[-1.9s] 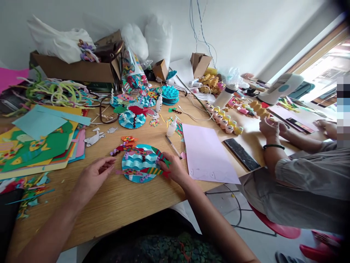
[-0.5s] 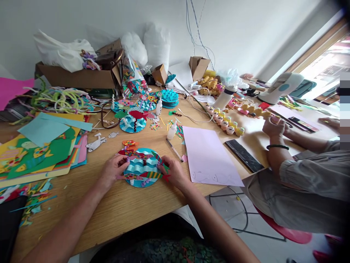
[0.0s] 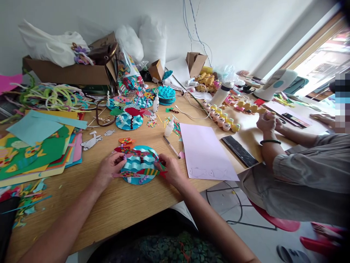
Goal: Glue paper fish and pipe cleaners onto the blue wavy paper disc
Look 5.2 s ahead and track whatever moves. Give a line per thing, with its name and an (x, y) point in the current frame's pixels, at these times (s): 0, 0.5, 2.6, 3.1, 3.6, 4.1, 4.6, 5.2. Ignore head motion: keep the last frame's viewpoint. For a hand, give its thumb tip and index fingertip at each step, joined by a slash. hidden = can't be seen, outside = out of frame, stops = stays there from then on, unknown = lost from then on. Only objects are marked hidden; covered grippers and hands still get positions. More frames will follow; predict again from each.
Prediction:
left hand: (127, 160)/(127, 159) (128, 159)/(128, 158) (128, 159)/(126, 157) (127, 160)/(125, 154) (117, 156)/(114, 150) (120, 148)/(123, 141) (123, 147)/(127, 139) (111, 145)/(109, 138)

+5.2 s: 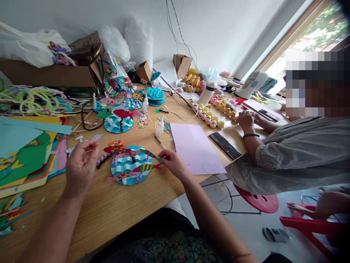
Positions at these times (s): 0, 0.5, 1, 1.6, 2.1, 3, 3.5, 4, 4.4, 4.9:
orange spotted paper fish with purple pipe cleaner: (115, 145) (115, 145) (115, 145) (115, 145) (117, 144) (99, 131) (127, 123) (143, 149) (148, 117) (143, 100)
left hand: (99, 149)/(97, 142) (106, 157)/(104, 154) (93, 157)/(94, 153) (100, 159)/(102, 157) (102, 159)/(104, 157) (87, 153)/(81, 149) (88, 141)/(78, 129) unknown
right hand: (159, 160)/(158, 159) (159, 162)/(156, 163) (161, 164)/(158, 163) (160, 166)/(156, 164) (160, 166)/(156, 166) (173, 154)/(172, 153) (114, 144)/(115, 134) (135, 129)/(127, 130) (134, 128)/(136, 131) (133, 118)/(139, 125)

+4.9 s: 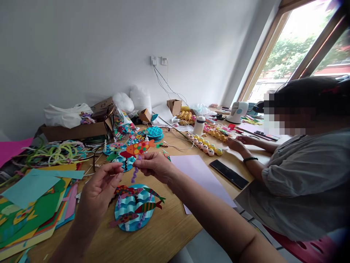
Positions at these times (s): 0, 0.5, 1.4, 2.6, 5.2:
orange spotted paper fish with purple pipe cleaner: (140, 148) (168, 151) (182, 162) (162, 176) (155, 181)
orange paper fish with dark brown pipe cleaner: (122, 189) (122, 189) (111, 173) (110, 181) (111, 182)
left hand: (121, 175)/(119, 167) (101, 203)/(102, 202) (99, 191)/(100, 194) (101, 189)/(107, 185) (135, 189)/(137, 193)
right hand: (132, 164)/(138, 167) (157, 161)/(159, 162) (170, 169)/(171, 169) (163, 188)/(164, 187) unknown

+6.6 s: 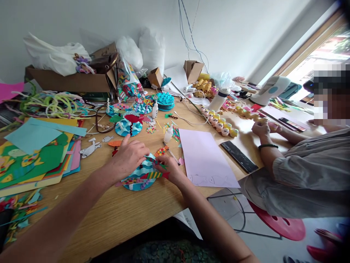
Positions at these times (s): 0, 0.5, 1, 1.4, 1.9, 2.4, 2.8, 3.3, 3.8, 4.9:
left hand: (144, 156)/(147, 158) (144, 156)/(146, 159) (146, 156)/(148, 160) (145, 155)/(148, 160) (144, 156)/(147, 160) (144, 155)/(147, 159) (144, 155)/(146, 159) (144, 154)/(152, 152) (110, 161)/(111, 157) (125, 170)/(125, 165)
right hand: (155, 167)/(154, 167) (156, 168)/(155, 168) (163, 165)/(160, 165) (181, 158)/(178, 160) (176, 167)/(173, 168) (158, 168)/(157, 168) (155, 169)/(155, 167) stops

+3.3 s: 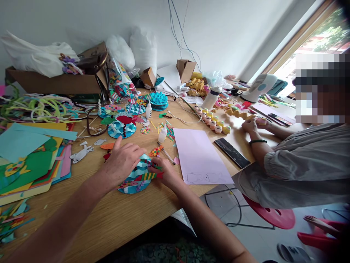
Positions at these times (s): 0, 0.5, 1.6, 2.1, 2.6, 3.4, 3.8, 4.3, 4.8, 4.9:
left hand: (138, 156)/(146, 154) (102, 166)/(103, 161) (119, 173)/(119, 168) (119, 173)/(120, 168) (118, 173)/(118, 166) (119, 172)/(119, 170) stops

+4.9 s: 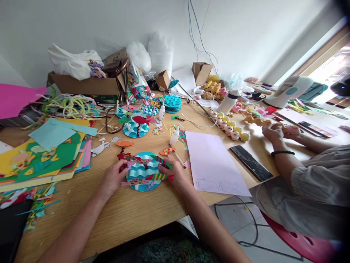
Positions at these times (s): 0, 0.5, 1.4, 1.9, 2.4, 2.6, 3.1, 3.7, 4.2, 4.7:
left hand: (131, 168)/(130, 167) (131, 168)/(130, 168) (131, 168)/(129, 165) (130, 170)/(129, 164) (126, 170)/(126, 163) (121, 171)/(121, 164) (121, 166)/(124, 163) (132, 160)/(136, 156) (117, 160)/(121, 154) (100, 177)/(99, 171)
right hand: (158, 167)/(159, 169) (158, 167)/(160, 170) (159, 168)/(161, 171) (159, 169)/(161, 171) (159, 169)/(160, 169) (159, 169)/(160, 169) (159, 170)/(160, 167) (164, 169)/(163, 166) (172, 170)/(171, 171) (178, 177)/(176, 178)

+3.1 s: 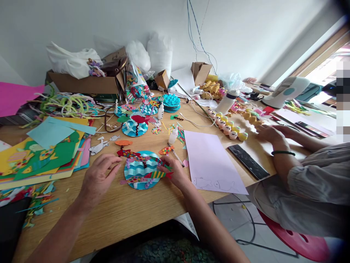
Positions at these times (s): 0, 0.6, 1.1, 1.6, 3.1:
left hand: (120, 164)/(123, 161) (131, 158)/(135, 154) (116, 158)/(120, 152) (100, 175)/(98, 169) (99, 184)/(99, 177)
right hand: (158, 168)/(159, 166) (163, 167)/(162, 164) (171, 169)/(170, 169) (177, 175)/(174, 177) (176, 188)/(174, 190)

